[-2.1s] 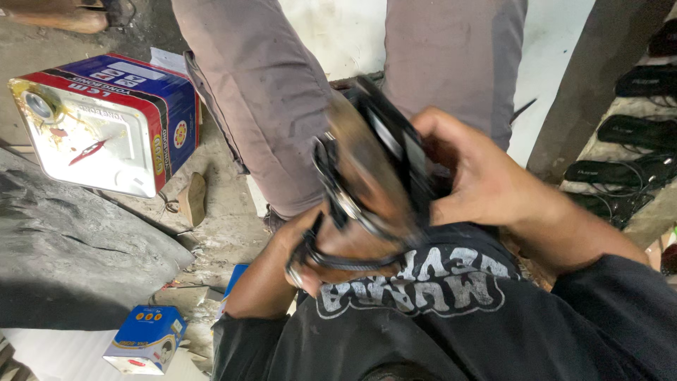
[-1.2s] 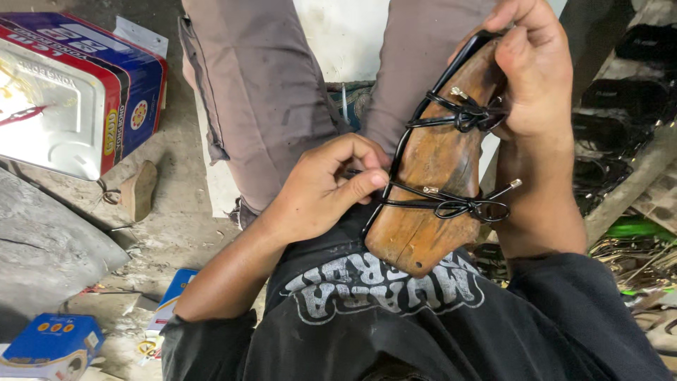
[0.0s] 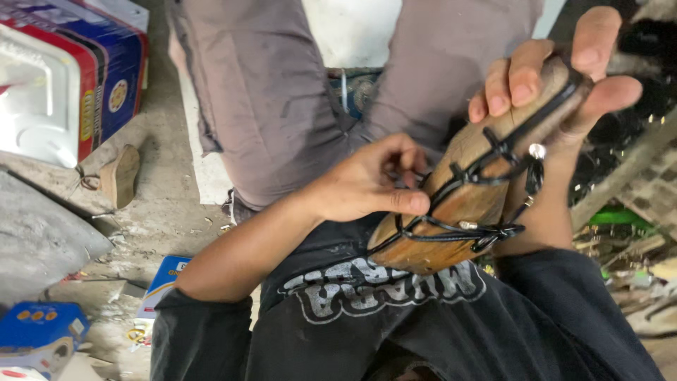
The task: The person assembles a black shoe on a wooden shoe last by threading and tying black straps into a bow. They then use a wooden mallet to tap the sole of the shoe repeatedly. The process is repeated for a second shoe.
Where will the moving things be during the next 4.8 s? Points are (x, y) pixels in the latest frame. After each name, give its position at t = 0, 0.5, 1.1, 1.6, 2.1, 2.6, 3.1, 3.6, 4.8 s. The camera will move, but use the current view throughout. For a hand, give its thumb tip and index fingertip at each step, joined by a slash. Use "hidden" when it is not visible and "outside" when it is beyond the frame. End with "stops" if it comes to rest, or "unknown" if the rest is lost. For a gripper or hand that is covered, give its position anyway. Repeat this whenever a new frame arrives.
brown wooden shoe last: (465, 201) (463, 139) (398, 47) (403, 17) hidden hidden hidden hidden (410, 22)
black sandal with bow straps: (476, 169) (517, 168) (388, 87) (413, 62) (406, 73) (403, 55) (413, 56) (419, 61) (424, 57)
wooden-handled hammer: hidden hidden hidden (596, 42) (506, 80) (610, 182) (664, 321) (434, 109) (444, 82)
left hand: (424, 208)/(415, 177) (421, 228)/(418, 108) (301, 59)/(279, 1) (335, 31)/outside (343, 25)/(326, 3) (334, 15)/outside (341, 15)/outside (345, 20)/outside (350, 15)/outside
right hand: (628, 94)/(574, 69) (593, 16)/outside (415, 79)/(427, 73) (578, 92)/(617, 66) (510, 158)/(524, 124) (548, 227)/(548, 188) (503, 247)/(511, 222) (444, 171)/(443, 150) (473, 153)/(480, 117)

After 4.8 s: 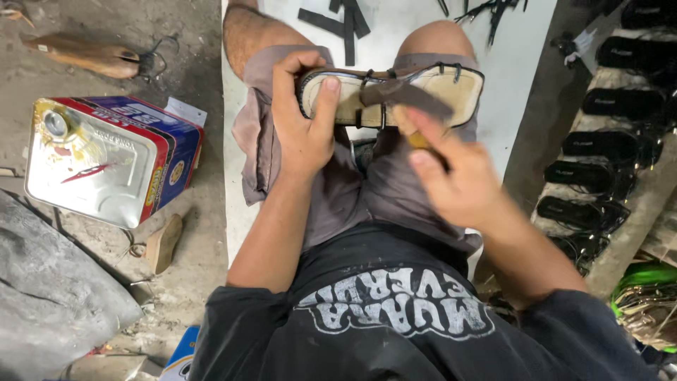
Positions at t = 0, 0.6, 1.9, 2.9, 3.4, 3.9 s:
brown wooden shoe last: (376, 75) (396, 64) hidden (378, 27) (394, 43) (381, 56)
black sandal with bow straps: (389, 97) (400, 88) (406, 92) (409, 59) (425, 57) (416, 64)
wooden-handled hammer: (413, 119) (557, 112) (531, 229) (479, 147) hidden hidden
left hand: (333, 73)/(312, 50) (332, 69)/(324, 53) (342, 56)/(335, 43) (333, 44)/(317, 26) (376, 76)/(350, 55) (365, 90)/(347, 71)
right hand: (444, 171)/(445, 142) (544, 152)/(546, 115) (509, 226)/(503, 197) (466, 129)/(474, 113) outside outside

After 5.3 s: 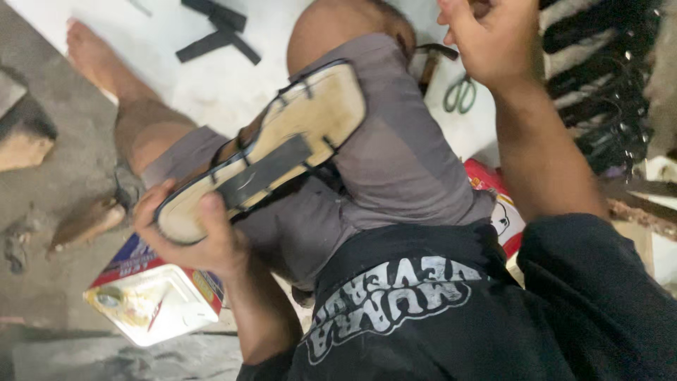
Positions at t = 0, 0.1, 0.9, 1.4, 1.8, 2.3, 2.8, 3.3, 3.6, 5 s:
brown wooden shoe last: (237, 143) (246, 129) (250, 112) (248, 118) (246, 124) (243, 132) (252, 106) (257, 144) (260, 171) (343, 242)
black sandal with bow straps: (270, 159) (264, 154) (268, 128) (259, 146) (258, 151) (261, 152) (273, 125) (273, 138) (239, 177) (224, 235)
wooden-handled hammer: (428, 66) (428, 66) (438, 26) (303, 178) (319, 160) (352, 126) (461, 160) (421, 72) hidden hidden
flat black rectangular strip: (264, 171) (257, 167) (265, 138) (261, 146) (257, 156) (259, 159) (270, 132) (277, 143) hidden hidden
left hand: (214, 192)/(167, 189) (207, 190)/(162, 187) (199, 170)/(180, 159) (201, 177)/(185, 168) (200, 182)/(184, 174) (197, 186)/(182, 178) (203, 173)/(186, 164) (293, 174)/(236, 117) (263, 239)/(224, 158) (230, 328)/(204, 222)
right hand: (444, 5)/(445, 5) (450, 13)/(452, 14) (438, 64)/(450, 16) (337, 208)/(308, 196) (360, 200)/(343, 187) (385, 157)/(365, 137) (407, 178)/(394, 161) (419, 88)/(412, 61) (415, 78)/(415, 63) (310, 285)/(294, 263)

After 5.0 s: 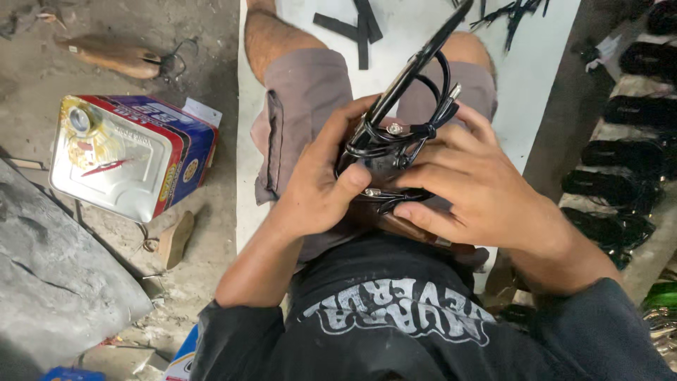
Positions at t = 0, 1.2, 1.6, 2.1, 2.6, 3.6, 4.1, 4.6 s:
black sandal with bow straps: (391, 116) (389, 195) (398, 155) (405, 100) (377, 96) (379, 205) (385, 207) (386, 173)
left hand: (369, 177)/(372, 99) (360, 286)/(422, 281) (387, 248)/(428, 225) (364, 126)/(408, 128) (316, 115)/(410, 114) (391, 299)/(400, 274) (393, 305)/(393, 288) (307, 149)/(356, 96)
right hand: (400, 212)/(404, 184) (450, 274)/(440, 258) (448, 241)/(439, 227) (434, 194)/(431, 174) (438, 167)/(420, 119) (429, 294)/(429, 273) (436, 303)/(434, 284) (421, 275)/(419, 256)

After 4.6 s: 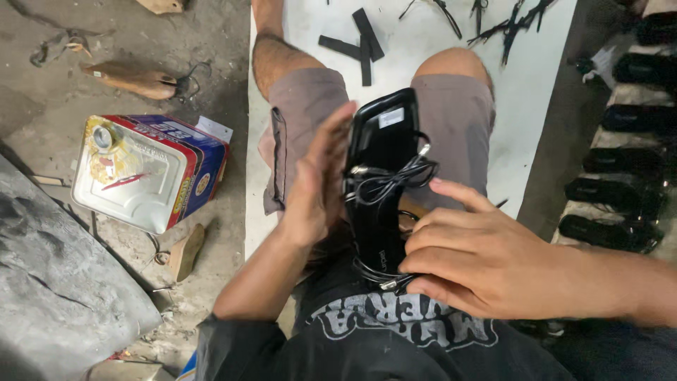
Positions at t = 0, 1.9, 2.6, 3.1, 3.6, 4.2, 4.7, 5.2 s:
brown wooden shoe last: (410, 217) (410, 217) (410, 217) (410, 217) (436, 169) (383, 167) (392, 214) (395, 173)
black sandal insole: hidden hidden hidden (404, 83) (331, 128) (351, 87) (382, 126) (399, 92)
left hand: (303, 168)/(352, 114) (387, 111)/(386, 100) (394, 104)/(391, 96) (355, 75)/(366, 55) (275, 120)/(343, 88) (325, 131)/(386, 126) (348, 152)/(418, 161) (400, 130)/(393, 111)

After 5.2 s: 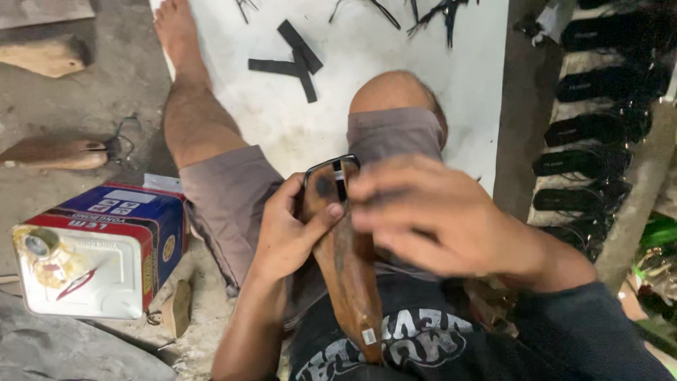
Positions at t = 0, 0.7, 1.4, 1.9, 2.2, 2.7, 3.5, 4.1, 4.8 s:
brown wooden shoe last: (345, 254) (345, 235) (344, 235) (356, 262) (356, 278) (361, 280) (361, 281) (367, 275) (334, 278)
black sandal insole: (330, 163) (335, 137) (326, 136) (322, 194) (316, 229) (320, 232) (326, 228) (340, 216) (324, 208)
black cord bow strap: hidden hidden (426, 5) (345, 237) (349, 264) (358, 262) (354, 275) (353, 282) (325, 278)
left hand: (340, 206)/(330, 182) (341, 176)/(330, 152) (332, 178)/(310, 143) (311, 249)/(323, 235) (298, 276)/(326, 269) (305, 293)/(333, 266) (320, 284)/(330, 266) (310, 284)/(306, 232) (284, 279)/(287, 230)
right hand: (371, 236)/(352, 214) (420, 10)/(423, 20) (421, 28)/(430, 25) (400, 235)/(412, 225) (410, 259)/(417, 246) (413, 240)/(410, 234) (404, 244)/(407, 242) (393, 266)/(398, 247) (381, 232)/(374, 223)

